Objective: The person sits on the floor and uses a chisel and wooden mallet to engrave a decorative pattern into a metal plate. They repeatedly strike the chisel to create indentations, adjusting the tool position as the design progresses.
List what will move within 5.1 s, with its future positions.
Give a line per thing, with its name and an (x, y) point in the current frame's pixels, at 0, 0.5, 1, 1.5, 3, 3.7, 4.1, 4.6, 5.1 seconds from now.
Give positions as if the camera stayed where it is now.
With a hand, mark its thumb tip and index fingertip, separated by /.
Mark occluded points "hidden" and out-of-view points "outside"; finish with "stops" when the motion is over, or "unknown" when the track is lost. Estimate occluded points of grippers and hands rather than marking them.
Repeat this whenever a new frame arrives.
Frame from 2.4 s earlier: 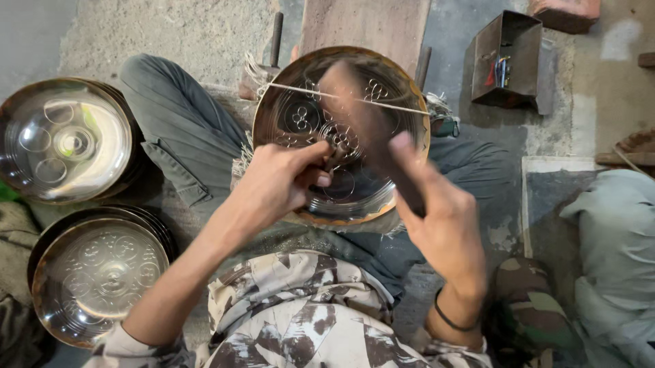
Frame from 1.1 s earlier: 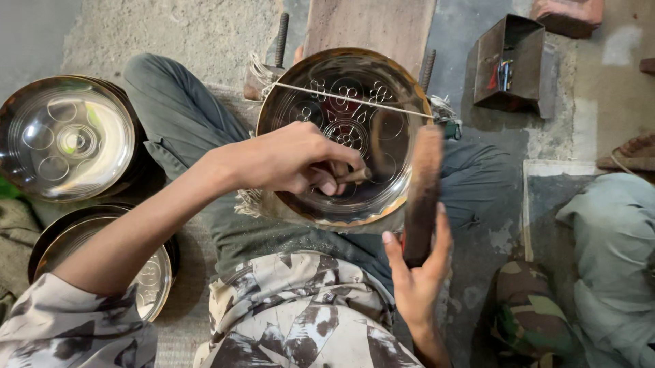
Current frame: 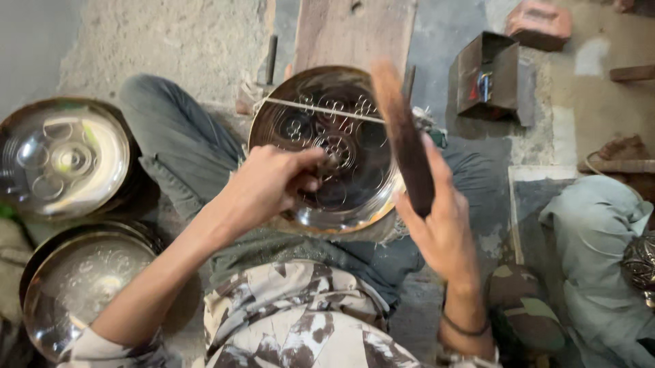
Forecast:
wooden mallet stick: (403, 138) (322, 138) (317, 132) (315, 90) (459, 175) (447, 109) (335, 139) (337, 145) (348, 102)
small metal chisel: (324, 166) (296, 161) (286, 158) (288, 160) (348, 181) (328, 163) (304, 163) (295, 162) (287, 163)
left hand: (296, 189)/(325, 159) (281, 186)/(299, 153) (293, 177)/(285, 168) (293, 175)/(288, 169) (316, 188)/(339, 181) (296, 195)/(325, 164) (296, 182)/(306, 161) (283, 186)/(299, 157) (296, 177)/(287, 158)
right hand: (393, 195)/(405, 149) (361, 165)/(334, 112) (371, 160)/(329, 104) (364, 154)/(337, 97) (403, 222)/(441, 192) (402, 175)/(426, 141) (374, 170)/(355, 118) (370, 177)/(355, 120) (359, 170)/(393, 95)

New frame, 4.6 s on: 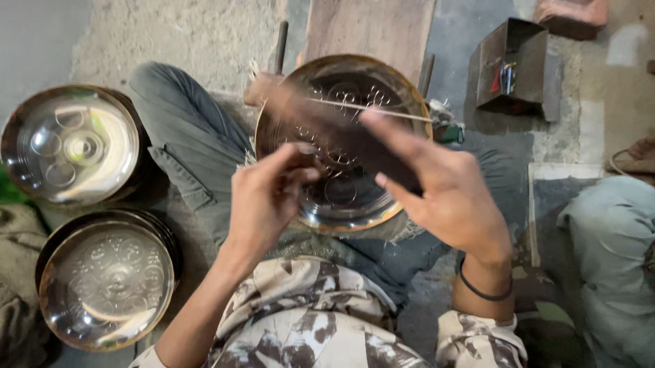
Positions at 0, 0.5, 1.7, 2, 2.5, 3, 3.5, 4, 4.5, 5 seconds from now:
wooden mallet stick: (348, 138) (361, 94) (379, 118) (355, 150) (369, 117) (351, 134) (384, 159) (454, 193) (431, 208) (432, 213)
small metal chisel: (305, 155) (297, 156) (320, 155) (315, 157) (307, 160) (315, 168) (347, 170) (363, 187) (364, 195) (361, 205)
left hand: (292, 179)/(309, 150) (306, 171)/(296, 150) (299, 182)/(319, 158) (307, 177)/(324, 147) (313, 177)/(307, 163) (318, 180)/(319, 168) (318, 193)/(341, 169) (321, 196)/(369, 183) (321, 202)/(352, 193) (337, 206)/(369, 201)
right hand: (381, 173)/(368, 113) (370, 166)/(410, 87) (398, 181)/(384, 125) (388, 184)/(385, 132) (389, 164)/(409, 94) (416, 186)/(377, 134) (414, 189)/(424, 131) (415, 232)/(459, 193) (402, 247)/(446, 212) (399, 242)/(433, 214)

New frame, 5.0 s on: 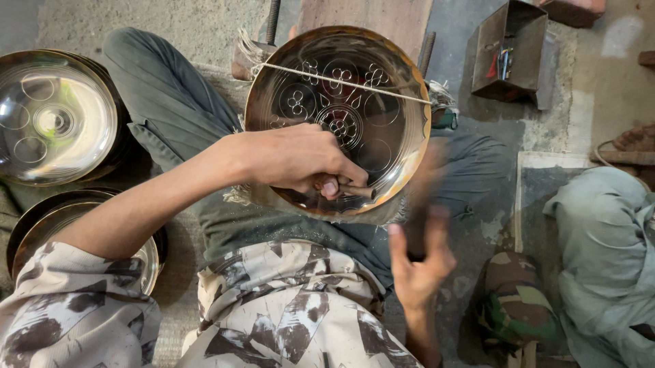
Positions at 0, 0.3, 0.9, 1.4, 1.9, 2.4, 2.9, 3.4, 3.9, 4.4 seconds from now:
wooden mallet stick: (424, 199) (395, 198) (420, 159) (412, 45) (312, 96) (382, 71) (388, 176) (443, 179) (380, 170) (496, 175)
small metal chisel: (353, 190) (353, 182) (306, 139) (298, 136) (305, 138) (325, 145) (350, 165) (354, 175) (340, 154) (356, 170)
left hand: (329, 191)/(361, 186) (310, 187)/(359, 170) (308, 160)/(311, 131) (305, 153)/(298, 126) (308, 155)/(303, 140) (295, 170)/(327, 143) (330, 177)/(344, 165) (309, 177)/(349, 170) (314, 168)/(331, 157) (307, 171)/(360, 165)
right hand: (390, 227)/(425, 200) (398, 225)/(424, 197) (402, 199)/(441, 161) (390, 97)/(435, 27) (331, 105)/(284, 6) (375, 142)/(381, 86) (390, 215)/(417, 171) (389, 218)/(431, 186) (396, 210)/(430, 161) (418, 218)/(497, 197)

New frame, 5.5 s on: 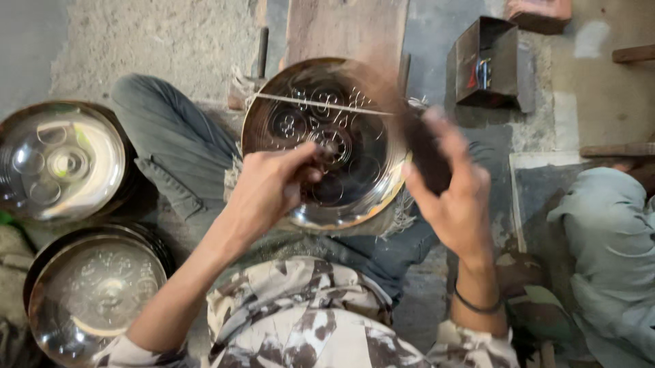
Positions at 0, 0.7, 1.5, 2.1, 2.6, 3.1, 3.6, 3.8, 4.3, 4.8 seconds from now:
wooden mallet stick: (404, 118) (356, 108) (373, 69) (354, 72) (409, 113) (430, 184) (422, 159) (420, 157) (475, 170) (456, 140)
small metal chisel: (323, 153) (295, 149) (291, 154) (309, 152) (327, 156) (277, 162) (241, 199) (225, 217) (177, 268) (219, 183)
left hand: (294, 181)/(321, 155) (298, 166)/(292, 148) (290, 169)/(290, 155) (291, 180)/(309, 150) (295, 188)/(321, 159) (294, 175)/(296, 152) outside/(325, 335) (312, 365)/(322, 318) (246, 253)/(200, 239) (251, 203)/(238, 175)
right hand: (405, 168)/(429, 107) (371, 159)/(385, 91) (396, 115)/(416, 50) (367, 133)/(359, 76) (400, 145)/(426, 82) (415, 215)/(443, 183) (404, 181)/(426, 163) (407, 179)/(426, 162) (425, 191)/(459, 177) (405, 178)/(430, 175)

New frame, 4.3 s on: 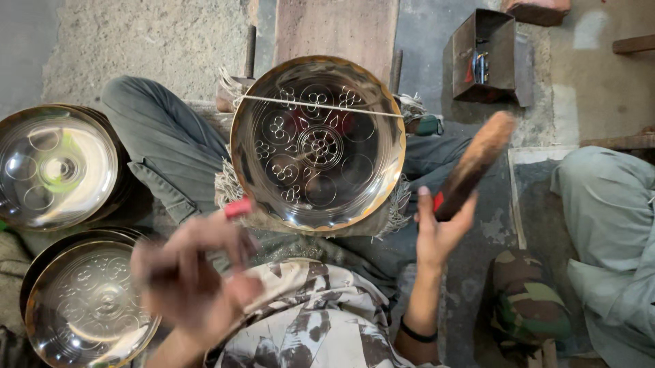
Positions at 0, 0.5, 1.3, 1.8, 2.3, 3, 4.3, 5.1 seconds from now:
wooden mallet stick: (473, 167) (453, 137) (480, 156) (442, 183) (427, 209) (331, 126) (428, 163) (438, 215)
small metal chisel: (169, 274) (213, 186) (339, 171) (362, 189) (357, 194) (305, 164) (356, 171) (363, 198)
left hand: (239, 257)/(193, 244) (246, 205)/(232, 177) (319, 189)/(343, 170) (338, 198)/(360, 185) (327, 194)/(376, 183) (307, 179)/(308, 167) (313, 191)/(357, 158) (327, 199)/(366, 194)
right hand: (423, 188)/(456, 174) (402, 176)/(426, 173) (417, 193)/(447, 179) (412, 211)/(444, 196) (399, 222)/(444, 194) (383, 153)/(339, 104) (417, 206)/(427, 160) (388, 240)/(441, 213)

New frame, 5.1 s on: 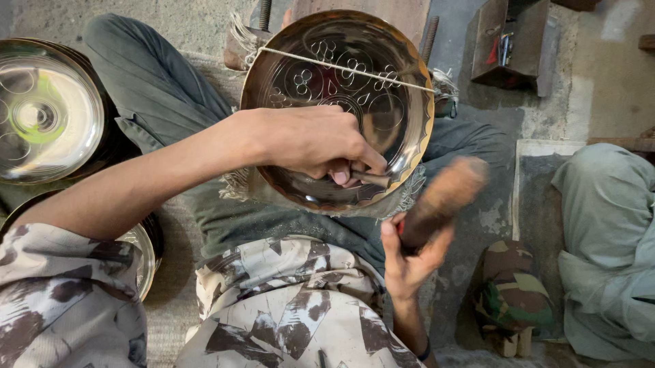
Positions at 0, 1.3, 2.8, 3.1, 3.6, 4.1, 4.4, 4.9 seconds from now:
wooden mallet stick: (442, 202) (470, 133) (264, 100) (330, 110) (460, 124) (456, 89) (412, 104) (497, 86)
small metal chisel: (369, 179) (355, 148) (288, 146) (291, 134) (352, 134) stops
left hand: (332, 176)/(373, 175) (307, 162)/(353, 143) (308, 159)/(296, 151) (308, 153)/(305, 128) (323, 158)/(355, 129) (311, 160)/(351, 130) (309, 159)/(349, 136) (319, 160)/(344, 135)
right hand: (388, 223)/(446, 201) (421, 181)/(457, 136) (376, 128)/(289, 93) (390, 149)/(388, 85) (413, 177)/(463, 136) (424, 157)/(481, 106) (419, 148)/(456, 104) (429, 132)/(510, 73)

